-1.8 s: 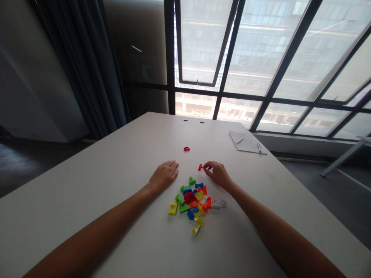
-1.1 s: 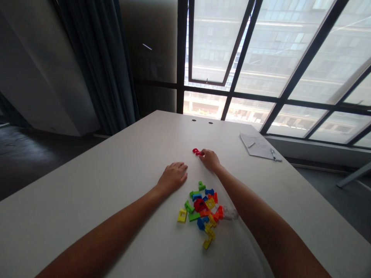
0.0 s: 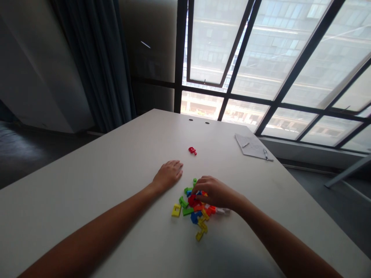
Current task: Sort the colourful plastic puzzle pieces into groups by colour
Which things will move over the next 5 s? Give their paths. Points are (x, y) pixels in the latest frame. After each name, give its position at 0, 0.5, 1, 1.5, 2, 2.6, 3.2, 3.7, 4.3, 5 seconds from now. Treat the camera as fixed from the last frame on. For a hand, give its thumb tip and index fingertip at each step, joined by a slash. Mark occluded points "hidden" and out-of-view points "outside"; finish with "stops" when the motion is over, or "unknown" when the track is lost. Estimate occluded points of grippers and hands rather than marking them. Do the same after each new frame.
red puzzle piece with hole: (193, 199) (195, 202) (197, 164) (192, 155) stops
red notched puzzle piece: hidden hidden (199, 207) (199, 207) (199, 207) (199, 207) (198, 207) (198, 204) (199, 195) (195, 169)
left hand: (181, 171)/(183, 165) (181, 171)/(184, 165) (181, 170)/(184, 165) (181, 170)/(183, 166) (181, 171)/(183, 166) (181, 171)/(184, 165) (181, 171)/(183, 165) (182, 171)/(184, 166) (192, 180)/(196, 179) (194, 170)/(193, 167)
right hand: (195, 199)/(191, 197) (197, 203)/(193, 201) (200, 166)/(199, 163) (192, 157)/(192, 155) (194, 156)/(194, 153) (203, 207)/(198, 207) (205, 210)/(198, 206) (203, 208)/(197, 204) (202, 197)/(198, 193) (205, 178)/(203, 172)

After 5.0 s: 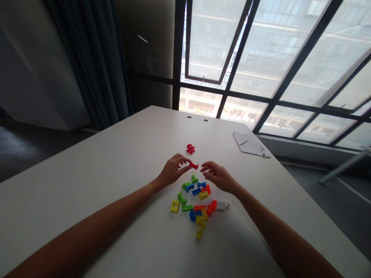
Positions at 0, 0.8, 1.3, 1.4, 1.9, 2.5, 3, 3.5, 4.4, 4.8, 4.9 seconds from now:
red notched puzzle piece: (194, 165) (189, 155) stops
orange puzzle piece: (207, 189) (207, 189) (207, 189) (207, 189) (208, 190) (210, 184) (212, 181) (208, 152) stops
left hand: (193, 166)/(192, 164) (189, 155)/(184, 153) (183, 169)/(179, 171) stops
right hand: (203, 174)/(201, 168) (208, 176)/(204, 176) (208, 178)/(203, 177) (208, 180)/(203, 179) (211, 194)/(206, 192) (213, 187)/(212, 184) (212, 186)/(208, 182) (209, 152)/(206, 152) (209, 172)/(207, 173) (213, 204)/(209, 203) (213, 213)/(205, 208)

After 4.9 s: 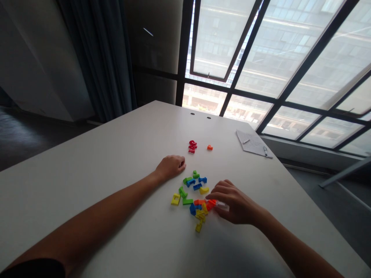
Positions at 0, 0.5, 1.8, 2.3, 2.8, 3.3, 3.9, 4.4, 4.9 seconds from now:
orange puzzle piece: (209, 205) (210, 174) (214, 148) stops
orange puzzle piece: (213, 202) (213, 202) (213, 202) (213, 202) (212, 204) (210, 206) (214, 157) (213, 154) (212, 151)
right hand: (213, 208)/(206, 202) (215, 174)/(211, 173) (215, 161)/(212, 158) (216, 198)/(213, 197) (214, 208)/(206, 205) (211, 205)/(205, 204) (216, 159)/(216, 155) (213, 155)/(212, 154) (212, 157)/(212, 150)

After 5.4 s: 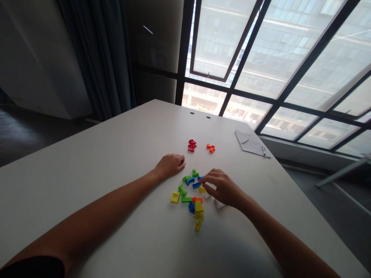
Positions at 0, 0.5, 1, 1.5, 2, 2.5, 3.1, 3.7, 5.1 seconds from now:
orange bar puzzle piece: (197, 200) (197, 199) (199, 193) (220, 157) (216, 152) stops
yellow puzzle piece with hole: (202, 189) (202, 189) (202, 189) (202, 189) (202, 189) (202, 189) (202, 189) (207, 182) (214, 183)
blue notched puzzle piece: (201, 178) (201, 178) (201, 178) (201, 178) (201, 178) (201, 178) (201, 178) (201, 178) (211, 168)
right hand: (202, 186)/(198, 184) (201, 205)/(196, 201) (201, 199)/(195, 195) (221, 159)/(218, 158) (217, 153)/(217, 154) (217, 159)/(217, 154) (208, 186)/(204, 185) (211, 183)/(209, 182) (213, 171)/(211, 166)

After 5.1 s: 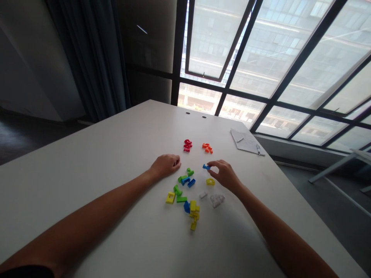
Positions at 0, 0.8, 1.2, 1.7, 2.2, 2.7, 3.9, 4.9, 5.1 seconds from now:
blue notched puzzle piece: (206, 167) (223, 149) stops
blue bar puzzle piece: (191, 182) (191, 182) (191, 182) (191, 182) (199, 172) (226, 157) (227, 154) stops
blue I-shaped puzzle piece: (185, 181) (185, 181) (185, 181) (185, 181) (185, 181) (185, 181) (185, 180) (224, 156) (224, 158)
right hand: (209, 170)/(207, 166) (223, 152)/(223, 148) (210, 156)/(207, 154) (195, 186)/(189, 184) (204, 175)/(200, 173) (228, 159)/(227, 157) (190, 182)/(186, 180) (225, 160)/(226, 158) (226, 162)/(227, 160)

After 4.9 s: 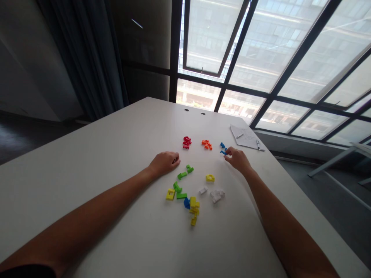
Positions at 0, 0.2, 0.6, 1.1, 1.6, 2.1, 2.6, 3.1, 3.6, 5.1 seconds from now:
blue chunky puzzle piece: (187, 203) (187, 203) (187, 203) (187, 203) (185, 204) (195, 176) (229, 154) (227, 158) (227, 157) (228, 152)
right hand: (225, 157)/(225, 154) (226, 158)/(226, 156) (222, 156)/(225, 150) (206, 178)/(200, 175) (185, 207)/(186, 201) (197, 181)/(191, 175) (229, 157)/(226, 152) (235, 155)/(228, 153) (229, 161)/(228, 154) (215, 172)/(208, 166)

